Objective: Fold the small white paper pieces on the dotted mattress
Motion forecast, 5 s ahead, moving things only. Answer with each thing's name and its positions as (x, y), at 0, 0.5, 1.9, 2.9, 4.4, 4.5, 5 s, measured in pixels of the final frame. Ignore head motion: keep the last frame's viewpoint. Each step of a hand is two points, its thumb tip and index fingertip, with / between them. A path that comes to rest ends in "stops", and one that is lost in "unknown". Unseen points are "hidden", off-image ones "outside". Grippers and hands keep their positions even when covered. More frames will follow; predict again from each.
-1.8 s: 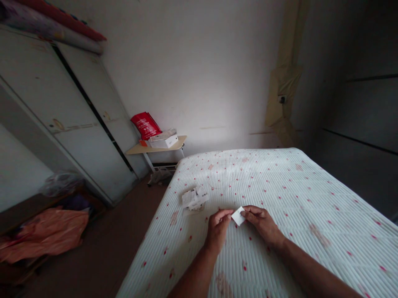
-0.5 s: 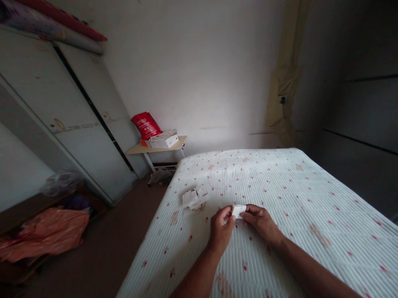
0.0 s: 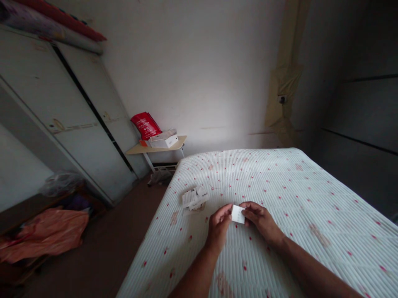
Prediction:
small white folded paper: (238, 214) (238, 213) (236, 216) (239, 218) (240, 224) stops
left hand: (231, 215)/(232, 205) (232, 215)/(235, 207) (231, 222)/(235, 209) (228, 224)/(237, 221) (235, 226)/(238, 227) stops
right hand: (243, 210)/(240, 210) (244, 208)/(242, 209) (242, 214)/(243, 214) (241, 216)/(242, 213) (245, 220)/(240, 222) stops

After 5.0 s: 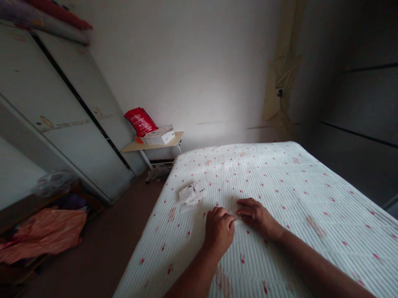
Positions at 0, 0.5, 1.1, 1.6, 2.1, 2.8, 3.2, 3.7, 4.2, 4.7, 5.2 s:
small white folded paper: (237, 219) (232, 218) (234, 217) (234, 215) (232, 214) (233, 211) stops
left hand: (231, 222)/(235, 222) (224, 219)/(230, 219) (227, 218)/(229, 220) (224, 219)/(229, 219) (224, 215)/(227, 217) (227, 213)/(230, 213) (229, 213)/(230, 212) (229, 213)/(228, 217) (228, 209)/(228, 214) (229, 208)/(231, 215) (231, 213)/(232, 216)

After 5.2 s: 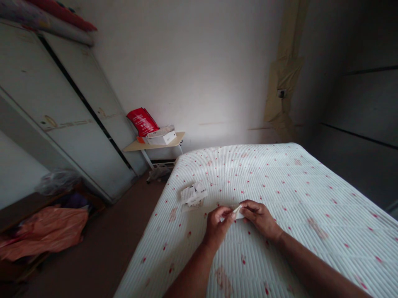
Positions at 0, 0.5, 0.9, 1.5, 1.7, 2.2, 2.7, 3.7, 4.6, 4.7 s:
left hand: (233, 214)/(233, 216) (232, 218)/(234, 216) (230, 217)/(232, 215) (230, 214)/(229, 212) (230, 216)/(229, 207) (231, 216)/(232, 213) (230, 217)/(233, 218) stops

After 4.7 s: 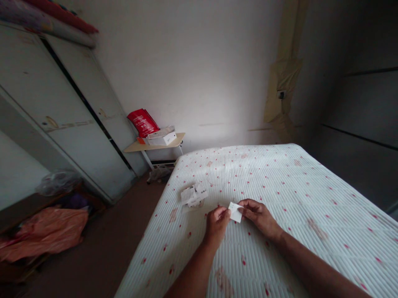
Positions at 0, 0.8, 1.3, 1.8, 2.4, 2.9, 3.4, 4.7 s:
left hand: (230, 211)/(232, 218) (230, 218)/(232, 218) (229, 217)/(231, 205) (229, 219)/(232, 206) (234, 215)/(231, 223) (231, 209)/(232, 215) (225, 206)/(229, 213) (234, 214)/(234, 217)
right hand: (240, 210)/(238, 211) (239, 215)/(239, 213) (241, 212)/(240, 202) (239, 213)/(240, 212) (236, 215)/(240, 219) (240, 207)/(240, 214) (235, 212)/(234, 204) (238, 205)/(238, 215)

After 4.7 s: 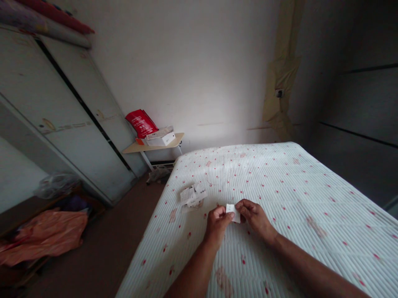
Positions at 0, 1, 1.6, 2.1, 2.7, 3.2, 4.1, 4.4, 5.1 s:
left hand: (233, 214)/(234, 216) (232, 210)/(228, 220) (225, 205)/(225, 215) (231, 212)/(230, 209) (229, 215)/(230, 217) (228, 216)/(228, 222) (228, 217)/(230, 212) (229, 219)/(231, 216) (232, 225)/(233, 220)
right hand: (237, 205)/(238, 214) (235, 208)/(236, 217) (232, 213)/(239, 223) (235, 208)/(236, 213) (237, 208)/(235, 210) (237, 208)/(236, 211) (243, 216)/(237, 217) (243, 217)/(236, 216) (244, 221)/(236, 221)

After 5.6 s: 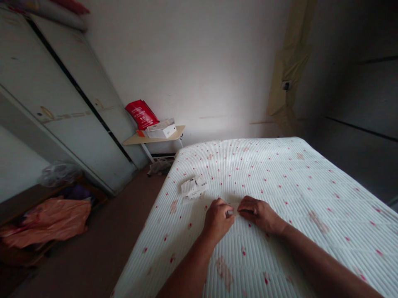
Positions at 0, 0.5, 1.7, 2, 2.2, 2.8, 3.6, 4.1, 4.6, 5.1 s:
left hand: (231, 216)/(234, 212) (226, 215)/(234, 213) (223, 217)/(229, 219) (225, 216)/(229, 218) (228, 213)/(227, 218) (228, 213)/(227, 217) (229, 218)/(238, 215) stops
right hand: (241, 213)/(238, 216) (238, 208)/(238, 213) (241, 205)/(240, 211) (240, 204)/(240, 210) (240, 204)/(240, 209) (240, 204)/(239, 210) (243, 205)/(241, 208) (241, 209)/(240, 207) (246, 204)/(242, 203) (244, 203)/(241, 204)

